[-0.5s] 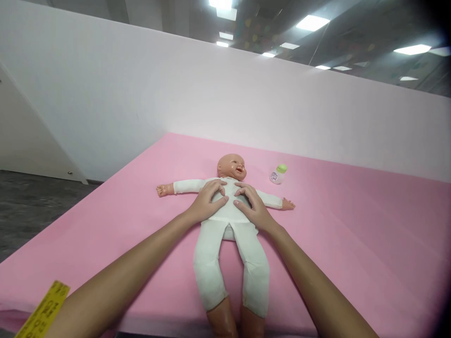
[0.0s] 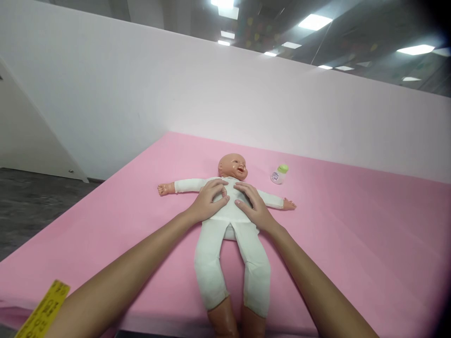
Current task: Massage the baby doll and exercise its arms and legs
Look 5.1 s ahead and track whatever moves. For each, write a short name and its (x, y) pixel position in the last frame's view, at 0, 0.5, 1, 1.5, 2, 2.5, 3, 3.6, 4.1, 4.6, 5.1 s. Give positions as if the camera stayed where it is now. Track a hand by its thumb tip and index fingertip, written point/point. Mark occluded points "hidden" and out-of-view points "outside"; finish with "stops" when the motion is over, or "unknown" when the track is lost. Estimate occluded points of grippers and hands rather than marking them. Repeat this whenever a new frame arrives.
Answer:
left hand: (228, 197)/(226, 199) (229, 198)/(233, 192) (232, 205)/(232, 189) (227, 201)/(228, 193) (223, 202)/(224, 198) (229, 206)/(233, 192) (226, 200)/(228, 194) (226, 199)/(224, 199) (224, 196)/(222, 199) stops
right hand: (236, 201)/(234, 187) (235, 203)/(233, 192) (232, 210)/(232, 187) (234, 205)/(233, 193) (234, 201)/(235, 196) (232, 208)/(231, 188) (231, 209)/(230, 190) (237, 204)/(230, 192) stops

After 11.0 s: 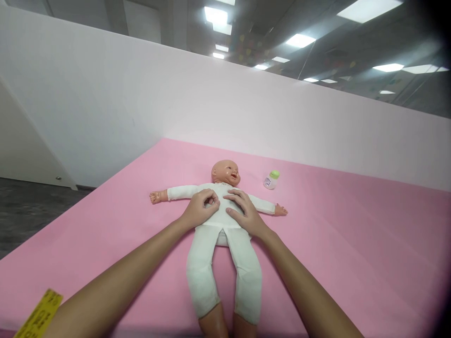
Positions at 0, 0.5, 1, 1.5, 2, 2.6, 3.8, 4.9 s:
left hand: (218, 203)/(217, 205) (218, 203)/(217, 205) (218, 203)/(217, 205) (218, 203)/(217, 205) (218, 203)/(216, 205) (218, 203)/(217, 205) (219, 203)/(216, 203) (226, 216)/(226, 190)
right hand: (228, 209)/(224, 199) (228, 209)/(224, 198) (228, 209)/(224, 198) (228, 209)/(224, 198) (227, 209)/(224, 198) (228, 209)/(224, 198) (227, 208)/(229, 199) (227, 227)/(226, 194)

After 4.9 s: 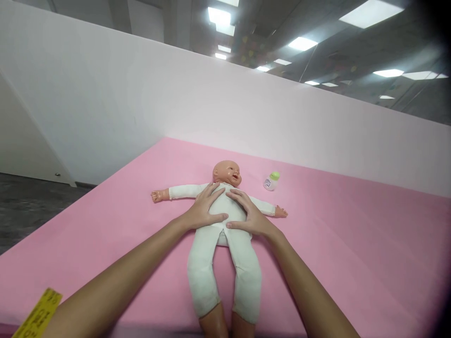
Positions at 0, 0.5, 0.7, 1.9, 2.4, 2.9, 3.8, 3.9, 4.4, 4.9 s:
left hand: (227, 216)/(227, 190) (219, 207)/(221, 204) (222, 213)/(228, 197) (225, 214)/(227, 200) (224, 209)/(221, 205) (221, 202)/(209, 208) stops
right hand: (228, 227)/(227, 194) (229, 215)/(226, 199) (228, 230)/(227, 194) (230, 220)/(226, 200) (230, 217)/(227, 201) (229, 227)/(226, 201) (229, 219)/(226, 201) stops

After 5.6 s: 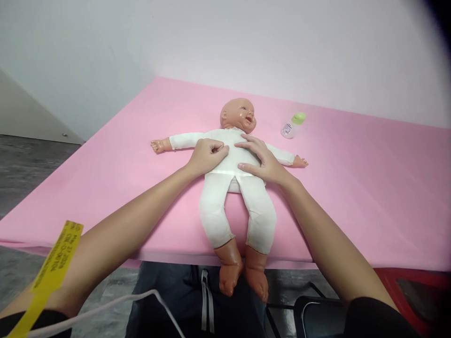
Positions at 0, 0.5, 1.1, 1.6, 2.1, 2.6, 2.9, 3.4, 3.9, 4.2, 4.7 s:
left hand: (228, 148)/(211, 155) (227, 150)/(214, 155) (234, 159)/(239, 144) (237, 168)/(242, 138) (235, 159)/(241, 137) (232, 151)/(241, 140) (236, 161)/(241, 141) (234, 153)/(240, 142) stops
right hand: (237, 167)/(234, 146) (240, 169)/(236, 145) (242, 164)/(237, 143) (241, 169)/(236, 141) (242, 166)/(237, 141) (242, 166)/(237, 141) (240, 170)/(237, 142) (243, 157)/(237, 141) stops

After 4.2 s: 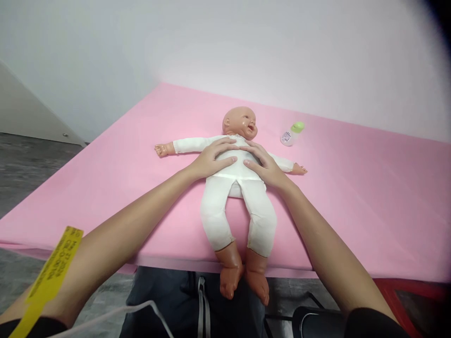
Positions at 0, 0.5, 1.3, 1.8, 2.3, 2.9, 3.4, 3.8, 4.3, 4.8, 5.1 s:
left hand: (238, 159)/(243, 149) (238, 161)/(243, 149) (238, 158)/(241, 151) (237, 162)/(231, 153) (235, 161)/(224, 158) (229, 163)/(231, 157) (231, 159)/(227, 159) (231, 158)/(227, 159) (232, 153)/(227, 155) (232, 152)/(228, 152) (237, 159)/(238, 146)
right hand: (245, 162)/(239, 147) (245, 164)/(239, 147) (242, 170)/(239, 147) (241, 178)/(240, 151) (240, 171)/(240, 155) (241, 171)/(243, 156) (241, 170)/(241, 154) (241, 171)/(240, 154) (240, 168)/(240, 150) (239, 168)/(239, 148) (237, 170)/(238, 145)

